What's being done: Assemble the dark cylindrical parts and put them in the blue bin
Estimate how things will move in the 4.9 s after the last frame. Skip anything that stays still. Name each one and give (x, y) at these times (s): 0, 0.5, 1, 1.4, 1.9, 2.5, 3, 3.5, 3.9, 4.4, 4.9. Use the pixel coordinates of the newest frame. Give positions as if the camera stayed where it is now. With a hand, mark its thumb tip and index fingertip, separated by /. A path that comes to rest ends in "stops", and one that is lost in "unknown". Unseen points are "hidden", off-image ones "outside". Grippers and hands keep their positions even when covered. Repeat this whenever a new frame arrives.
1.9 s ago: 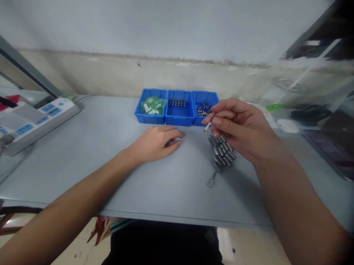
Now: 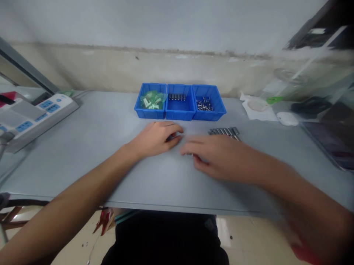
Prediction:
thin silver metal pin: (188, 155) (189, 130) (190, 130) (215, 101) hidden hidden hidden hidden hidden hidden hidden
bunch of dark metal cylinders: (225, 133) (225, 133) (225, 133) (225, 133) (225, 133) (225, 133) (219, 139) (181, 138) (178, 145) stops
dark metal cylinder: hidden hidden hidden hidden hidden hidden hidden hidden (193, 134) (201, 141) (201, 147)
left hand: (179, 137)/(181, 135) (184, 131)/(184, 129) (183, 130)/(176, 136) (181, 133)/(177, 136) (180, 134)/(178, 137) (180, 135)/(179, 138) (179, 132)/(178, 134) (177, 128)/(176, 131) (178, 129)/(176, 130) (178, 130)/(176, 132) (176, 126)/(177, 126)
right hand: (199, 154)/(189, 159) (189, 131)/(192, 130) (190, 130)/(180, 129) (220, 97)/(222, 96) (216, 99)/(217, 108) (212, 123)/(211, 123) (202, 148)/(203, 132) (162, 147)/(169, 131) (193, 136)/(188, 122) (208, 139)/(195, 135) (196, 106)/(191, 101)

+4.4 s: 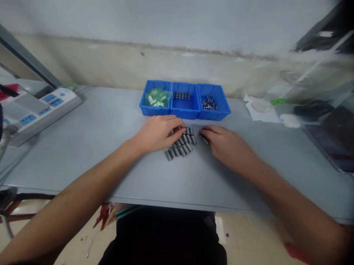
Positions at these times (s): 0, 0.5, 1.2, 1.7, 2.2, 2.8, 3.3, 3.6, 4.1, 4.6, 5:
dark metal cylinder: hidden (202, 108) (179, 101) (176, 99) stops
dark metal cylinder: (205, 140) (205, 146) (205, 146) (205, 146) (205, 146) (205, 146) (206, 143) (207, 142) (199, 126) (187, 123) (187, 122)
left hand: (182, 129)/(180, 131) (181, 124)/(181, 124) (175, 120)/(180, 114) (175, 121)/(179, 112) (175, 121)/(179, 112) (175, 121)/(179, 112) (172, 110)/(173, 110) (178, 121)/(178, 124) (191, 135)/(191, 119) (185, 128)/(187, 122) (182, 129)/(184, 122)
right hand: (211, 138)/(198, 134) (201, 106)/(196, 100) (181, 104)/(180, 103) (177, 101)/(177, 100) (183, 94)/(183, 92) (183, 85)/(182, 87) (195, 143)/(199, 138) (207, 151)/(207, 147) (197, 135)/(189, 119) (184, 130)/(182, 127) (176, 132)/(188, 132)

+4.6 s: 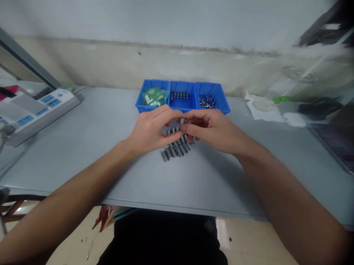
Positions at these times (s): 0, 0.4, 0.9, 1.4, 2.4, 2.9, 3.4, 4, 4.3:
dark metal cylinder: (183, 121) (183, 120) (190, 92) (179, 99) (178, 96) (178, 96) stops
left hand: (181, 126)/(183, 120) (177, 128)/(180, 120) (167, 111)/(170, 107) (165, 119)/(173, 110) (167, 119)/(173, 111) (167, 119)/(173, 111) (168, 117)/(173, 109) (169, 156)/(161, 145) (163, 152)/(158, 143)
right hand: (180, 129)/(178, 126) (171, 131)/(184, 131) (185, 99)/(189, 98) (179, 103)/(183, 100) (178, 101)/(183, 102) (180, 99)/(181, 103) (181, 93)/(179, 97) unknown

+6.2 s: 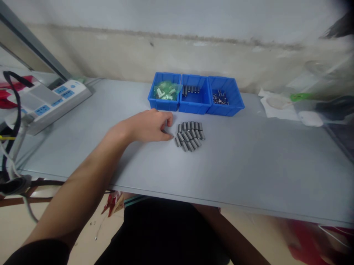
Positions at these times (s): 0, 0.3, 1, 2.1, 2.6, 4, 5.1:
dark metal cylinder: hidden hidden (195, 113) (193, 91) (190, 92) (193, 93) (193, 93)
left hand: (171, 137)/(167, 129) (171, 138)/(167, 130) (196, 102)/(195, 116) (176, 103)/(181, 101) (179, 111)/(182, 106) (184, 151)/(173, 145) (179, 146)/(175, 139)

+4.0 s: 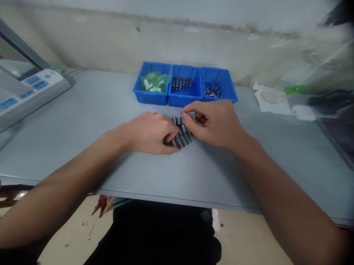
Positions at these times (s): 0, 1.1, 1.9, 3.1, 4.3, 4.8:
dark metal cylinder: hidden (172, 138) (172, 108) (178, 116) (180, 106) (182, 101)
left hand: (173, 147)/(162, 142) (169, 142)/(164, 134) (175, 113)/(166, 109) (174, 123)/(180, 118) (185, 114)/(183, 99) (184, 107)/(183, 95)
right hand: (185, 113)/(181, 118) (180, 119)/(175, 122) (179, 117)/(174, 118) (181, 117)/(174, 117) (178, 117)/(180, 106) (180, 116)/(179, 102)

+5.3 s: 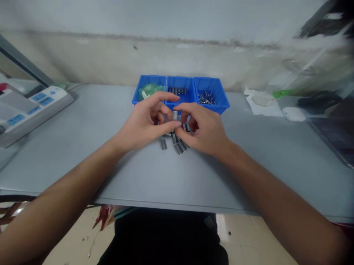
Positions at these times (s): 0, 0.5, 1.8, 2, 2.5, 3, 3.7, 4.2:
dark metal cylinder: (175, 116) (187, 85) (179, 92) stops
dark metal cylinder: (163, 144) (163, 144) (163, 144) (163, 144) hidden hidden hidden (169, 117)
left hand: (181, 126)/(181, 101) (166, 110)/(166, 104) (173, 128)/(169, 126) (172, 139)/(164, 135) (168, 142)/(163, 136) (162, 144)/(161, 142) (162, 123)/(162, 118) (163, 120)/(171, 107)
right hand: (178, 123)/(173, 111) (182, 96)/(183, 88) (183, 89)/(186, 84) (185, 105)/(183, 107) (178, 118)/(176, 121) (176, 121)/(172, 124) (180, 120)/(170, 115) (172, 124)/(170, 117)

